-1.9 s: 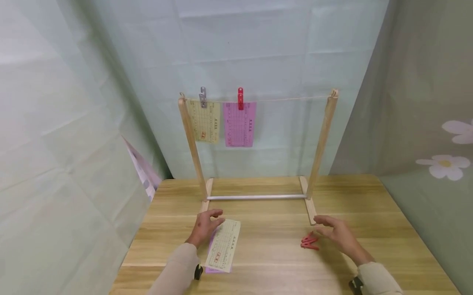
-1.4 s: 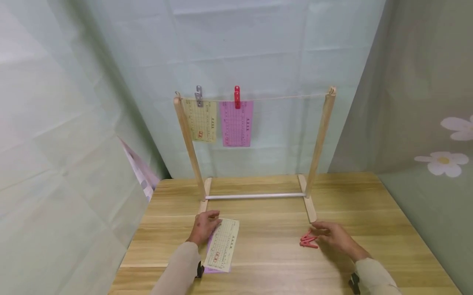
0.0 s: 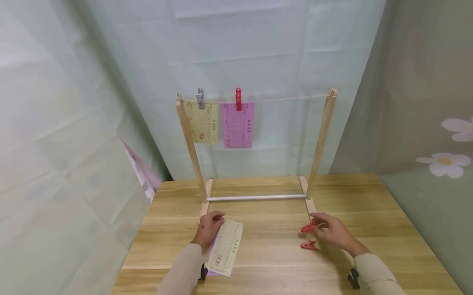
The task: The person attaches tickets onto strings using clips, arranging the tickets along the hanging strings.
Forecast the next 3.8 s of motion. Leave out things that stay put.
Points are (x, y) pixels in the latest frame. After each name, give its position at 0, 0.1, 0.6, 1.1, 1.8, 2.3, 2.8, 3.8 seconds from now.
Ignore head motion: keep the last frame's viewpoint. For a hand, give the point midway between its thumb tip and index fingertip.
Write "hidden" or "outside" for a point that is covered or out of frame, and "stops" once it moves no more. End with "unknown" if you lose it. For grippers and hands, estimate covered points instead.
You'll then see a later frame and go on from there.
yellow paper ticket: (225, 247) (227, 246) (235, 239) (237, 221) (245, 198) (248, 183) (253, 169) (262, 146)
red plastic clip: (308, 227) (308, 226) (308, 213) (310, 204) (312, 187) (308, 175) (307, 163) (304, 133)
left hand: (216, 218) (217, 217) (223, 212) (222, 201) (226, 181) (228, 166) (232, 150) (240, 123)
right hand: (304, 224) (305, 222) (305, 209) (305, 198) (306, 181) (302, 169) (301, 158) (298, 127)

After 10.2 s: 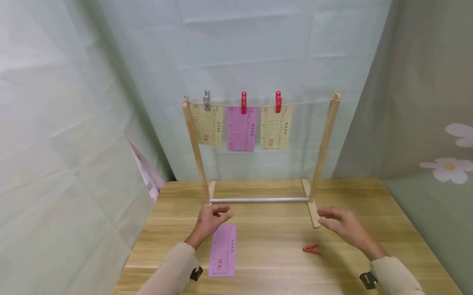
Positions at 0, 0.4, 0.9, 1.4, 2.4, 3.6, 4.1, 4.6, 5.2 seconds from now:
pink paper ticket: (223, 250) (223, 250) (223, 250) (223, 250) (222, 248) (230, 242) (237, 238) (240, 233) (242, 221)
red plastic clip: (311, 249) (311, 249) (311, 249) (311, 248) (311, 248) (308, 246) (308, 242) (310, 235) (312, 227)
left hand: (223, 212) (215, 220) (210, 224) (209, 226) (210, 227) (217, 222) (223, 218) (226, 214) (229, 206)
right hand: (311, 217) (311, 228) (310, 239) (309, 245) (308, 250) (305, 246) (305, 238) (307, 230) (309, 223)

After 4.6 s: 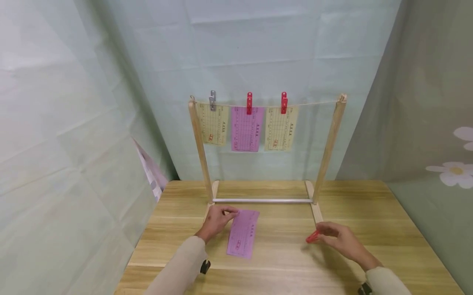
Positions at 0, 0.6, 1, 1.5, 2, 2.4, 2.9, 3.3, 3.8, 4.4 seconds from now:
pink paper ticket: (243, 234) (245, 221) (249, 209) (253, 199) (257, 189) (264, 181) (274, 168) (280, 157) (292, 146) (298, 138)
red plastic clip: (313, 237) (316, 229) (320, 224) (324, 213) (325, 202) (327, 186) (329, 169) (331, 157) (333, 142) (334, 120)
left hand: (230, 214) (232, 206) (236, 199) (238, 188) (242, 178) (248, 169) (256, 156) (262, 145) (272, 133) (281, 125)
right hand: (310, 232) (313, 224) (315, 218) (319, 207) (320, 196) (322, 182) (324, 165) (326, 154) (328, 139) (329, 118)

